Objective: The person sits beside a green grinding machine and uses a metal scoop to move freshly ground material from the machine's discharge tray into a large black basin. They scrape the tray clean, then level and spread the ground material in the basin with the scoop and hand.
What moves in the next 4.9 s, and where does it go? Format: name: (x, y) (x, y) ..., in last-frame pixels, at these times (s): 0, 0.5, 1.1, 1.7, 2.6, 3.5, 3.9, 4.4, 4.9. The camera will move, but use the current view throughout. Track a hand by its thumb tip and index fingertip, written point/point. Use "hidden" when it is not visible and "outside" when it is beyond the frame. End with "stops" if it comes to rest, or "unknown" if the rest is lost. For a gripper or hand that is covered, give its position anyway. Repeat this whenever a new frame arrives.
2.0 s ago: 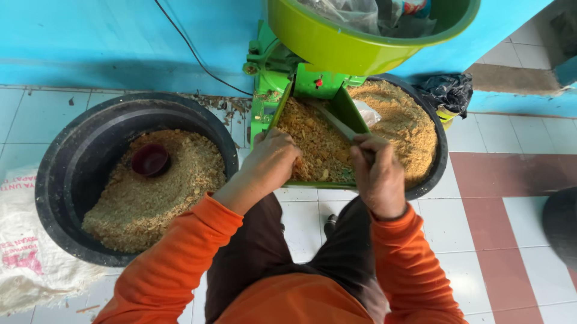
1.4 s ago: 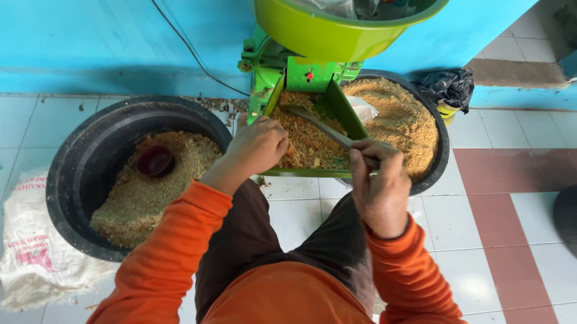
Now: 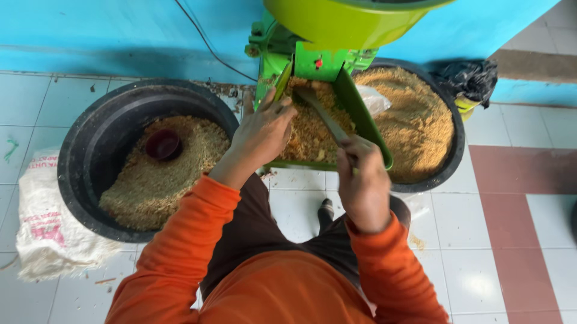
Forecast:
long flat spatula: (329, 123) (339, 120) (331, 112) (326, 125) (408, 163) (354, 126) (328, 124) (323, 111) (341, 110)
left hand: (288, 126)/(289, 116) (285, 118)/(281, 114) (281, 126)/(282, 119) (281, 128)/(282, 122) (293, 142)/(290, 132) (280, 132)/(284, 125) (280, 133)/(281, 129) (285, 136)/(280, 133) (283, 140)/(287, 132)
right hand: (342, 152)/(355, 151) (357, 160)/(367, 157) (340, 142)/(347, 137) (347, 158)/(358, 155) (459, 185)/(468, 174) (396, 162)/(410, 160) (344, 157)/(354, 154) (330, 145)/(337, 142) (353, 142)/(360, 137)

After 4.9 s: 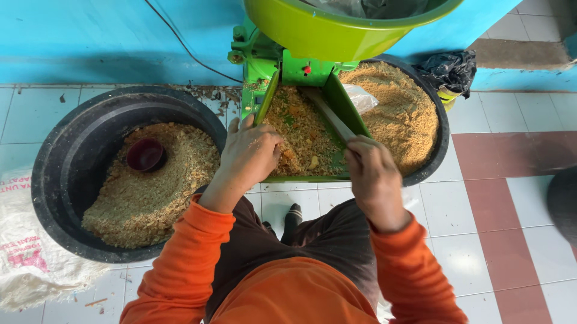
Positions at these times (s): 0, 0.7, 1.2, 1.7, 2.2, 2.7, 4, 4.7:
long flat spatula: (335, 121) (328, 135) (370, 147) (326, 163) (321, 137) (324, 135) (348, 135) (314, 124)
left hand: (275, 151)/(279, 142) (274, 143)/(276, 139) (284, 108)/(293, 109) (258, 134)/(265, 124) (278, 147)/(278, 133) (274, 152)/(275, 136) (279, 157)/(275, 145) (282, 161)/(275, 150)
right hand: (350, 153)/(357, 148) (339, 166)/(347, 162) (405, 181)/(416, 179) (368, 198)/(379, 186) (333, 167)/(342, 165) (330, 164)/(337, 161) (370, 167)/(379, 163) (331, 154)/(336, 154)

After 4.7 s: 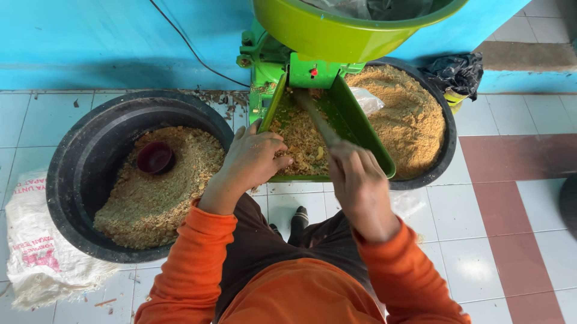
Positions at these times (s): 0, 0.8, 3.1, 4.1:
long flat spatula: (321, 124) (416, 172) hidden (398, 142)
left hand: (289, 162)/(282, 151) (303, 160)/(305, 160) outside (253, 115)/(293, 138)
right hand: (338, 154)/(343, 153) (484, 208)/(499, 198) unknown

